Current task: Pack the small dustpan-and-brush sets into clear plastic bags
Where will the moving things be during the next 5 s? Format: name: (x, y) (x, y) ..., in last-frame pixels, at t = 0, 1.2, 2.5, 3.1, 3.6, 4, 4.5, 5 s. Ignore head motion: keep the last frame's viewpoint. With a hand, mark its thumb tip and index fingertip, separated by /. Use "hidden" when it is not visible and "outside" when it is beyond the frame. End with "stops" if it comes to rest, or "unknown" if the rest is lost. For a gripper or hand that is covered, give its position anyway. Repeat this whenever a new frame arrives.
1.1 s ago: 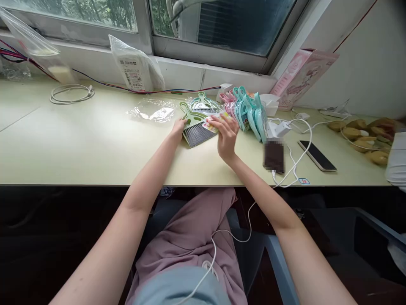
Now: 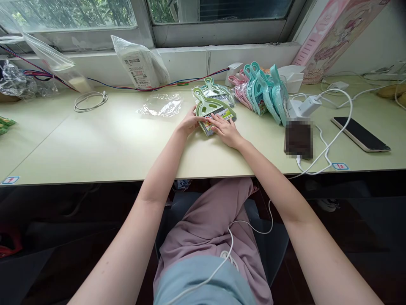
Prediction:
green dustpan-and-brush set: (213, 112) (216, 105) (224, 105) (223, 105) (217, 111) (210, 116) (213, 112) (217, 113)
colorful label card: (216, 119) (223, 112) (229, 111) (229, 110) (225, 116) (217, 119) (221, 116) (221, 116)
clear plastic bag: (161, 106) (161, 106) (149, 122) (158, 115) (161, 113) (169, 90) (181, 91) (195, 95)
left hand: (207, 118)/(203, 103) (204, 103)/(202, 94) (178, 115)/(169, 107) (177, 117)/(172, 107) (173, 117)/(179, 115) (176, 103)/(180, 97) (192, 107)/(199, 103) (202, 110)/(209, 109)
right hand: (210, 126)/(205, 118) (221, 111)/(225, 111) (226, 112)/(232, 111) (226, 112)/(232, 111) (223, 115)/(226, 113) (216, 119)/(219, 115) stops

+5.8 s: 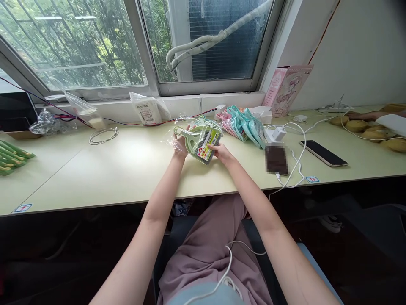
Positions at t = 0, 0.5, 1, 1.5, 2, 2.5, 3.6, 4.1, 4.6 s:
green dustpan-and-brush set: (201, 142) (207, 134) (222, 130) (226, 128) (225, 129) (224, 129) (224, 130) (227, 129) (228, 129)
colorful label card: (208, 145) (214, 138) (227, 138) (229, 136) stops
clear plastic bag: (193, 136) (206, 129) (222, 128) (225, 127) (224, 128) (224, 128) (224, 130) (227, 129) (229, 129)
left hand: (179, 129)/(193, 128) (195, 128)/(211, 130) (216, 144)/(213, 150) (213, 142)/(212, 149) (211, 141)/(209, 148) (211, 141)/(206, 135) (213, 145)/(217, 146) (216, 144)/(211, 135) (218, 150)/(218, 158)
right hand: (206, 146)/(208, 143) (211, 139)/(215, 138) (224, 138)/(228, 136) (227, 138)/(231, 135) (225, 138)/(230, 134) (225, 138)/(229, 135) (225, 139)/(229, 138) (228, 140)/(231, 139) (229, 139)/(233, 140)

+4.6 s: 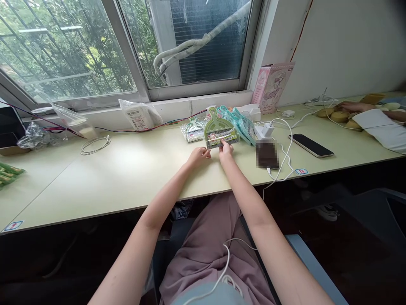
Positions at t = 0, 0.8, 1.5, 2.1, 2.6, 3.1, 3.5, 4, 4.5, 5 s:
green dustpan-and-brush set: (219, 130) (208, 132) (220, 129) (211, 130) (209, 132) (210, 131) (209, 131) (194, 134) (192, 138) (192, 138)
colorful label card: (221, 137) (213, 138) (221, 136) (215, 136) (214, 137) (214, 137) (213, 137) (196, 139) (194, 143) (193, 142)
clear plastic bag: (219, 130) (208, 132) (220, 129) (211, 130) (209, 133) (210, 132) (209, 132) (193, 136) stops
left hand: (210, 150)/(211, 159) (197, 136)/(206, 136) (216, 156)/(216, 161) (206, 143)/(205, 141) (207, 146)/(206, 143) (206, 146)/(205, 143) (206, 146)/(204, 142) (185, 144)/(186, 139) (179, 147)/(181, 143) (179, 148)/(181, 145)
right hand: (220, 139)/(224, 140) (213, 138)/(216, 135) (222, 138)/(226, 137) (214, 139)/(217, 135) (214, 139)/(216, 136) (222, 136)/(218, 137) (221, 137)/(218, 137) (224, 139)/(223, 135) (205, 142)/(206, 134) (204, 137)/(204, 139)

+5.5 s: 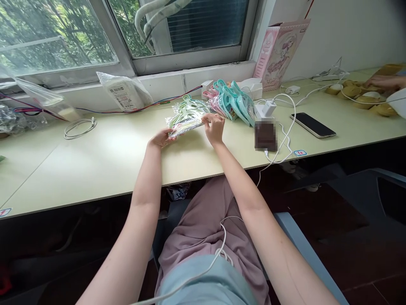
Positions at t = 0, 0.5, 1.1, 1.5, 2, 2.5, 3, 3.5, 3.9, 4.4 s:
green dustpan-and-brush set: (187, 121) (190, 119) (191, 121) (192, 119) (194, 114) (196, 112) (198, 110) (195, 112) (158, 119) (129, 130)
colorful label card: (188, 126) (192, 124) (193, 129) (194, 126) (196, 122) (198, 121) (199, 120) (197, 121) (160, 123) (133, 134)
clear plastic bag: (187, 122) (190, 119) (191, 122) (193, 120) (194, 115) (196, 113) (198, 112) (195, 113) (157, 119) (129, 130)
left hand: (175, 131)/(181, 128) (179, 131)/(182, 129) (181, 134)/(186, 131) (177, 118)/(188, 125) (187, 123)/(185, 119) (188, 120)/(186, 117) (187, 119)/(187, 117) (185, 122)/(186, 119) (154, 124)/(154, 123) (139, 131)/(128, 132)
right hand: (203, 117)/(201, 120) (205, 115)/(205, 119) (207, 122)/(212, 113) (208, 125)/(208, 123) (208, 121)/(208, 118) (202, 122)/(209, 118) (211, 115)/(212, 118) (213, 111)/(210, 118) (204, 116)/(205, 116) (200, 126)/(201, 123)

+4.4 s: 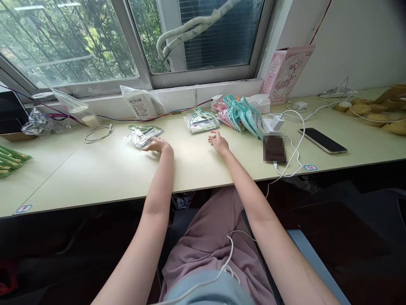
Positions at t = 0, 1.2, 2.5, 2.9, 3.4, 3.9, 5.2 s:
light green dustpan: (202, 121) (205, 137) hidden (195, 117) (203, 118) (204, 125) (208, 122)
small green brush with gray bristles: (202, 122) (205, 138) hidden (197, 116) (205, 117) (206, 124) (210, 120)
colorful label card: (204, 128) (204, 146) hidden (201, 125) (211, 130) (216, 134) (224, 120)
clear plastic bag: (202, 122) (203, 139) hidden (195, 118) (203, 119) (201, 127) (148, 129)
right hand: (210, 136)/(210, 133) (209, 144)/(207, 141) (205, 141)/(204, 144) (209, 132)/(206, 134) (209, 127)/(213, 130) (211, 131)/(215, 129) (213, 129)/(216, 129)

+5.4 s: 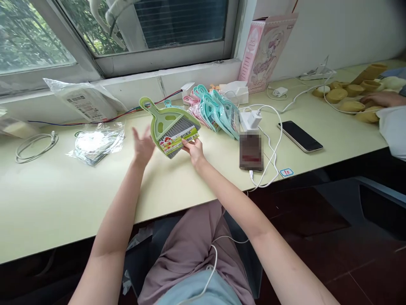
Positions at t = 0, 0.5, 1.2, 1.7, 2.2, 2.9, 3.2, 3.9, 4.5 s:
light green dustpan: (173, 130) (153, 133) (167, 139) (175, 150) (167, 150) (157, 150) (148, 143) (170, 148) (172, 149)
small green brush with gray bristles: (174, 127) (154, 133) (166, 139) (176, 147) (193, 135) (195, 144) (186, 138) (169, 144) (171, 146)
colorful label card: (178, 139) (172, 139) (180, 170) (180, 170) (180, 170) (180, 170) (180, 170) hidden hidden
left hand: (144, 128)/(147, 126) (137, 130)/(140, 129) (151, 129)/(157, 132) (164, 134)/(173, 138) unknown
right hand: (180, 137)/(186, 135) (185, 140)/(187, 134) (183, 135)/(179, 129) (179, 133)/(181, 140) (196, 116)/(196, 126) (202, 135)/(202, 133) (190, 123)/(189, 122) (176, 131)/(174, 127) (170, 134)/(174, 131)

